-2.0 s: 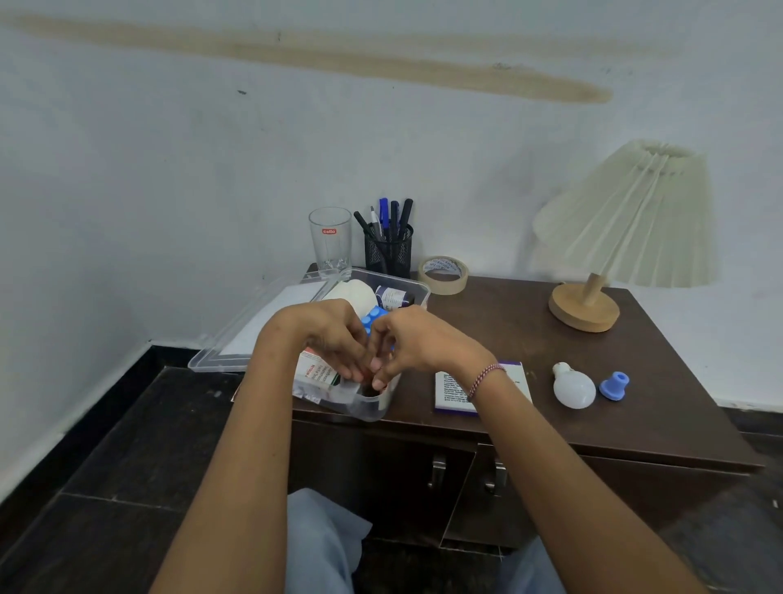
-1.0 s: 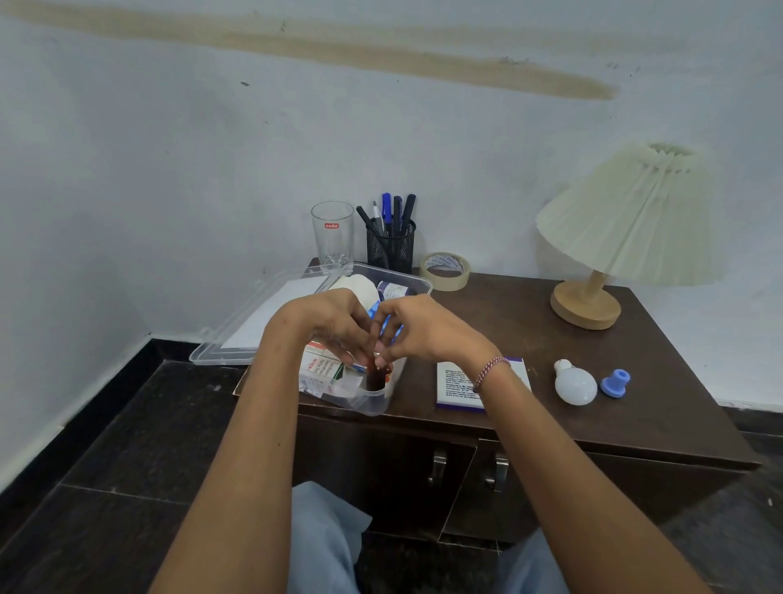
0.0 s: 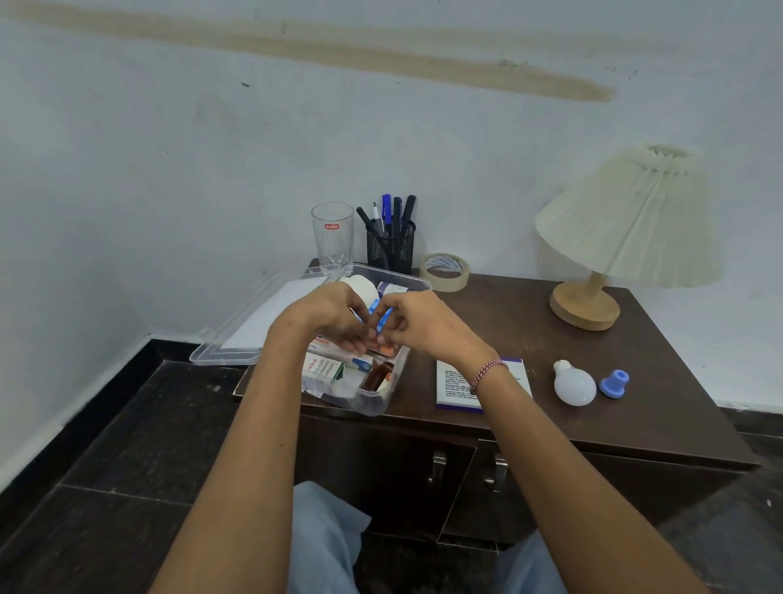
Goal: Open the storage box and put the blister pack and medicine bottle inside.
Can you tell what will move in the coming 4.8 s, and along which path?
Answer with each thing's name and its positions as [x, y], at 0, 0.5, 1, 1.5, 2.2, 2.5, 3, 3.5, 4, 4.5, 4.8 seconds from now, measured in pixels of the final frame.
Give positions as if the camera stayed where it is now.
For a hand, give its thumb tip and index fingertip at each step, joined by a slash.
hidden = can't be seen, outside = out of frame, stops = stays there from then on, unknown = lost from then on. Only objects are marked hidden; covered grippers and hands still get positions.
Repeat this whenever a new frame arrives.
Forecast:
clear plastic storage box with hinged lid: [355, 339] [355, 339] [355, 345] [355, 347] [344, 338] [349, 330] [354, 328] [376, 329] [372, 325] [353, 316] [355, 315]
left hand: [367, 336]/[371, 330] [238, 295]/[247, 292] [211, 320]/[204, 316] [201, 335]/[189, 334] [155, 256]/[165, 252] [178, 220]/[185, 218] [221, 206]/[234, 207] [297, 222]/[300, 217] [312, 300]/[316, 301] [301, 350]/[293, 344] [300, 334]/[297, 323]
right hand: [383, 338]/[372, 325] [334, 278]/[323, 274] [274, 273]/[253, 269] [270, 269]/[253, 272] [261, 211]/[249, 213] [275, 187]/[272, 187] [326, 176]/[324, 173] [395, 202]/[393, 202] [426, 279]/[425, 278] [411, 344]/[410, 335] [422, 313]/[418, 305]

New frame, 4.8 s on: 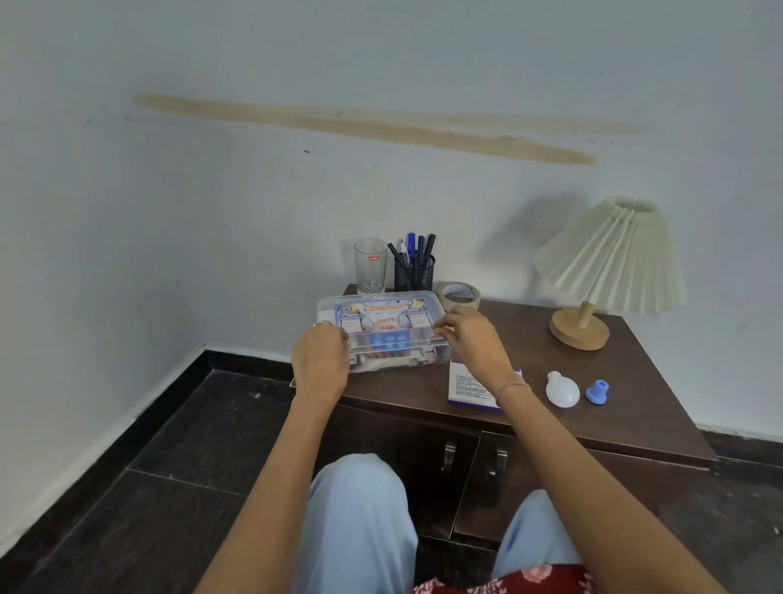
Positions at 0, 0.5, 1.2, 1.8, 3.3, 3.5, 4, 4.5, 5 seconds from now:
left hand: [344, 340]/[341, 332] [347, 353]/[349, 335] [358, 356]/[354, 338] [354, 357]/[351, 345] [360, 355]/[357, 330] [360, 357]/[357, 331] [361, 361]/[358, 338] [366, 359]/[358, 338] [380, 330]/[369, 313]
right hand: [438, 328]/[435, 322] [429, 348]/[420, 328] [427, 351]/[419, 332] [426, 354]/[421, 336] [451, 350]/[437, 328] [440, 347]/[428, 324] [432, 345]/[427, 329] [433, 342]/[428, 328] [427, 334]/[419, 325]

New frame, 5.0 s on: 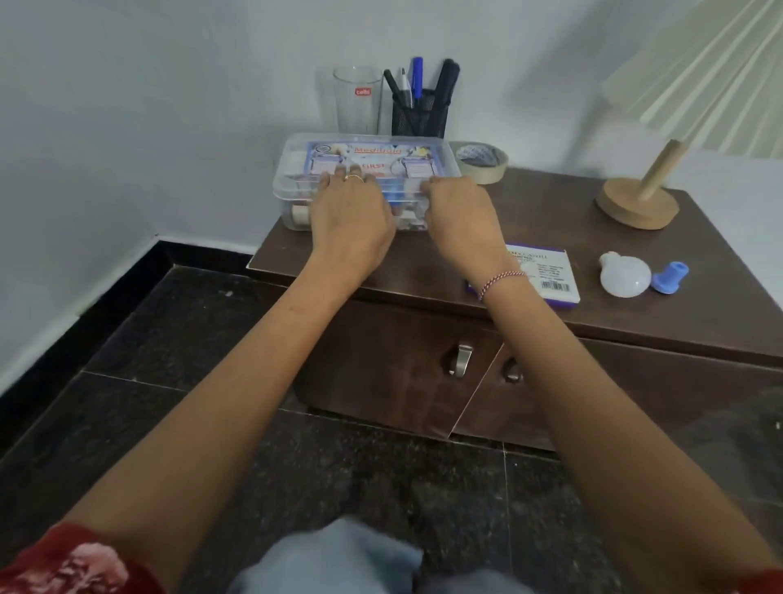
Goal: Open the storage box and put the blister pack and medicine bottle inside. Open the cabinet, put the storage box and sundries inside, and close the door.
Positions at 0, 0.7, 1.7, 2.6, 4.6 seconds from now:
clear plastic storage box with hinged lid: [367, 180] [363, 195] stops
dark brown cabinet door: [382, 361] [382, 361] [367, 392] [359, 451] [262, 465]
dark brown cabinet door: [624, 410] [624, 410] [630, 431] [672, 511] [687, 484]
left hand: [375, 191]/[358, 168] [395, 214]/[386, 184] [470, 383]/[460, 329] [486, 431]/[458, 397] [265, 563]/[298, 531]
right hand: [442, 199]/[429, 189] [442, 221]/[429, 186] [508, 386]/[576, 352] [552, 453]/[563, 452] outside/[582, 593]

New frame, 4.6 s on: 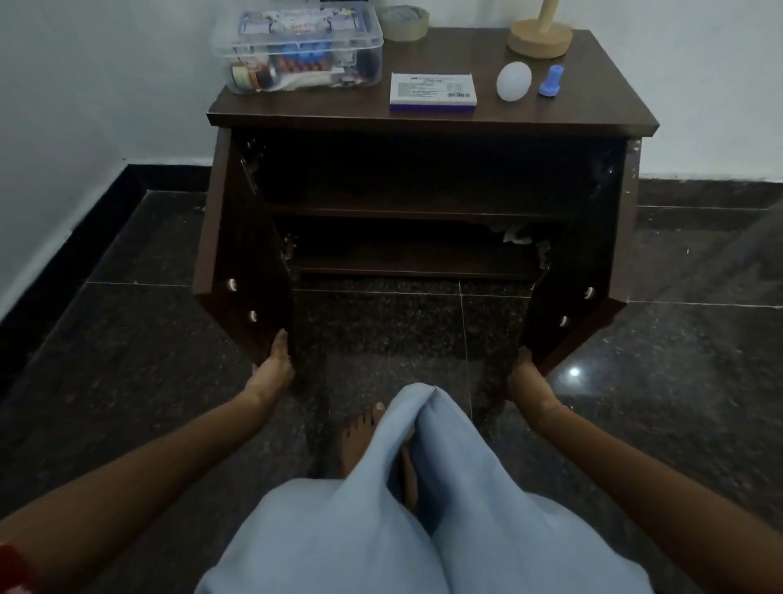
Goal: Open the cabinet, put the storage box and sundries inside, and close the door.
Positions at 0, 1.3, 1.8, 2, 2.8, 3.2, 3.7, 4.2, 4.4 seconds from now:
clear plastic storage box with hinged lid: [298, 48] [298, 48] [298, 48] [298, 48] [296, 43] [279, 54] [261, 94] [271, 140] [295, 190]
dark brown cabinet door: [247, 251] [226, 263] [200, 255] stops
dark brown cabinet door: [585, 263] [612, 275] [630, 242] stops
left hand: [269, 358]/[292, 341] [267, 367]/[277, 329] [321, 331]/[317, 286] [351, 281]/[338, 233] [307, 84]/[267, 30] [307, 112]/[254, 53] [244, 138]/[241, 100] [268, 200]/[277, 144] [277, 240]/[300, 186]
right hand: [527, 372]/[515, 362] [533, 385]/[532, 355] [453, 344]/[452, 308] [406, 290]/[404, 259] [345, 61]/[336, 14] [320, 96]/[322, 38] [344, 130]/[319, 70] [362, 176]/[332, 115] [376, 231]/[349, 171]

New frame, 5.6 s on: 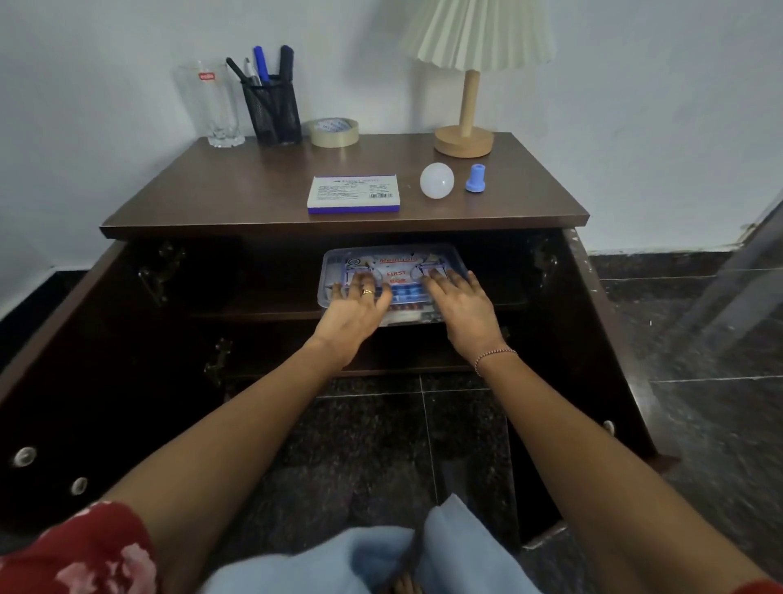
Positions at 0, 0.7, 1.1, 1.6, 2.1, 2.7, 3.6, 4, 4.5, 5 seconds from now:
clear plastic storage box with hinged lid: [394, 283] [403, 274] [423, 272] [450, 264] stops
flat white and purple box: [354, 194] [354, 194] [354, 194] [354, 194] [354, 194] [351, 189] [334, 221] [314, 275] [330, 301] [340, 284]
left hand: [349, 326]/[382, 277] [390, 303]/[384, 261] [394, 300]/[404, 258] [416, 283]/[423, 264] [420, 278]/[440, 241] [342, 241]/[335, 208] [299, 239]/[310, 218] [282, 289]/[302, 245] [305, 312]/[318, 280] [329, 299]/[333, 269]
right hand: [448, 315]/[423, 270] [406, 302]/[410, 265] [436, 292]/[433, 265] [462, 277]/[458, 255] [455, 284]/[449, 250] [365, 254]/[373, 199] [367, 236]/[343, 196] [359, 307]/[318, 253] [357, 317]/[337, 282] [360, 298]/[351, 272]

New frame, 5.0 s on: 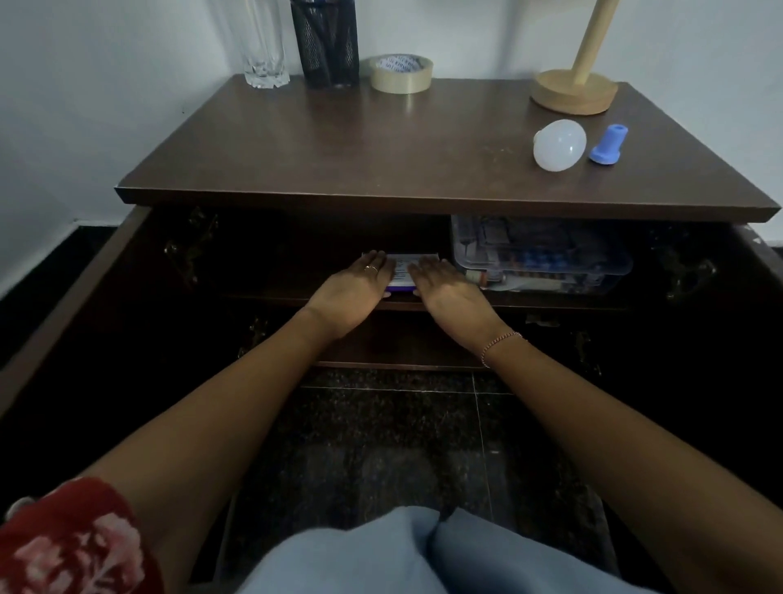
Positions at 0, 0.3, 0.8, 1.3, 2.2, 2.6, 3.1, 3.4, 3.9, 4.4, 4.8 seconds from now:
flat white and purple box: [403, 272] [404, 272] [407, 258] [410, 253] stops
white light bulb: [559, 145] [559, 145] [559, 145] [559, 145] [559, 145] [559, 145] [549, 146] [533, 159] [488, 198] [395, 273] [356, 267]
left hand: [385, 287]/[390, 250] [394, 293]/[394, 255] [407, 305]/[400, 260] [412, 292]/[405, 242] [567, 48]/outside [553, 133]/[536, 84] [529, 159]/[525, 133] [517, 154]/[505, 143] [484, 202]/[462, 196] [384, 279]/[374, 269] [344, 277]/[341, 265]
right hand: [423, 288]/[413, 256] [428, 286]/[418, 260] [420, 294]/[413, 255] [419, 291]/[415, 248] [595, 35]/[565, 15] [606, 137]/[587, 79] [570, 158]/[571, 106] [542, 167]/[545, 127] [499, 216]/[496, 176] [398, 292]/[410, 255] [365, 282]/[366, 253]

